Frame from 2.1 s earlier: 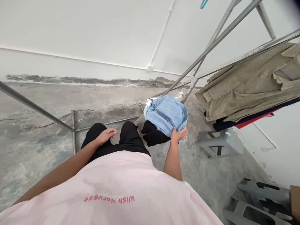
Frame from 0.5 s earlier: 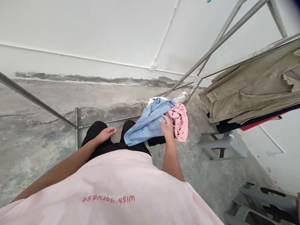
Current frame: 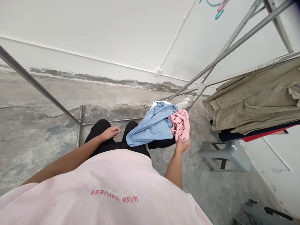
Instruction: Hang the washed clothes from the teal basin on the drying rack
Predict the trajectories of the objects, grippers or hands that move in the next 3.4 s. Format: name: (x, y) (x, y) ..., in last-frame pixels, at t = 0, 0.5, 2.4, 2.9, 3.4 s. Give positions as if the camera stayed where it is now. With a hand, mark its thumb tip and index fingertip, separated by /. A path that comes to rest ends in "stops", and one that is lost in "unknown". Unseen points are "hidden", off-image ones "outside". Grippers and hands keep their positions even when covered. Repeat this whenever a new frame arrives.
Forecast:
light blue checked shirt: (153, 125) (153, 125) hidden hidden (144, 133)
pink garment with black dashes: (183, 126) (184, 127) (178, 121) (175, 127) (197, 172)

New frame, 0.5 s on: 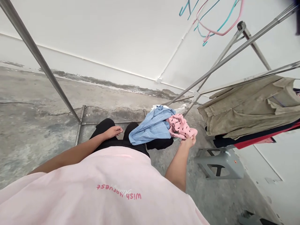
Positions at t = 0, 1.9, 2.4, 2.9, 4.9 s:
light blue checked shirt: (153, 126) hidden hidden (146, 128) (144, 129)
pink garment with black dashes: (181, 127) (176, 122) (173, 127) (190, 145) hidden
right hand: (189, 129)/(193, 128) (166, 126)/(172, 123) (168, 129)/(175, 124) (165, 136)/(163, 117) unknown

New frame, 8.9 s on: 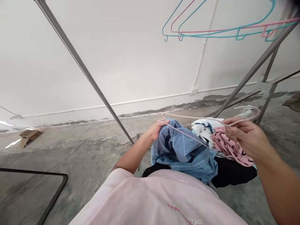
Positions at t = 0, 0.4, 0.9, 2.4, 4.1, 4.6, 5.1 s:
light blue checked shirt: (184, 150) (183, 148) (183, 152) (182, 142) (188, 131) (188, 133) (180, 128)
pale pink hanger: (202, 128) (207, 134) (203, 130) (196, 125) (186, 121) (181, 120) (168, 111)
left hand: (170, 122)/(169, 122) (174, 116)/(173, 117) (196, 131)/(194, 130) (168, 116)/(165, 120) (158, 109)/(159, 107) (153, 110)/(155, 108) (148, 109)/(149, 111)
right hand: (224, 126)/(221, 125) (229, 129)/(225, 131) (202, 131)/(199, 132) (249, 119)/(241, 119) (248, 125)/(253, 123) (244, 138)/(246, 136) (252, 145)/(243, 142)

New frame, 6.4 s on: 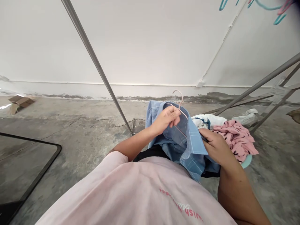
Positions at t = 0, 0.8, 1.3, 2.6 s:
light blue checked shirt: (180, 137) (169, 117) (159, 111) (161, 131)
pale pink hanger: (180, 116) (152, 82) (113, 53) (133, 56)
left hand: (181, 110)/(179, 116) (149, 62)/(153, 75) (109, 36)/(121, 53) (151, 77)/(143, 76)
right hand: (196, 137)/(199, 143) (196, 131)/(196, 132) unknown

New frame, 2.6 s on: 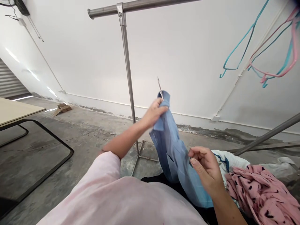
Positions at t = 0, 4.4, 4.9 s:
light blue checked shirt: (173, 150) (148, 98) (148, 98)
pink garment with black dashes: (262, 194) (180, 148) (178, 149)
right hand: (191, 159)/(189, 151) (190, 176)/(192, 158) (181, 179)/(191, 153)

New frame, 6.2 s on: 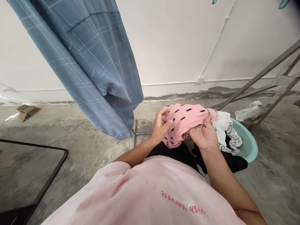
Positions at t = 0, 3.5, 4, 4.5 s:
pink garment with black dashes: (187, 122) (162, 137) (166, 133) (181, 120)
teal hanger: hidden hidden (183, 120) (193, 122)
left hand: (174, 122)/(169, 110) (153, 122)/(157, 120) (160, 116)/(162, 109) (191, 130)/(191, 125)

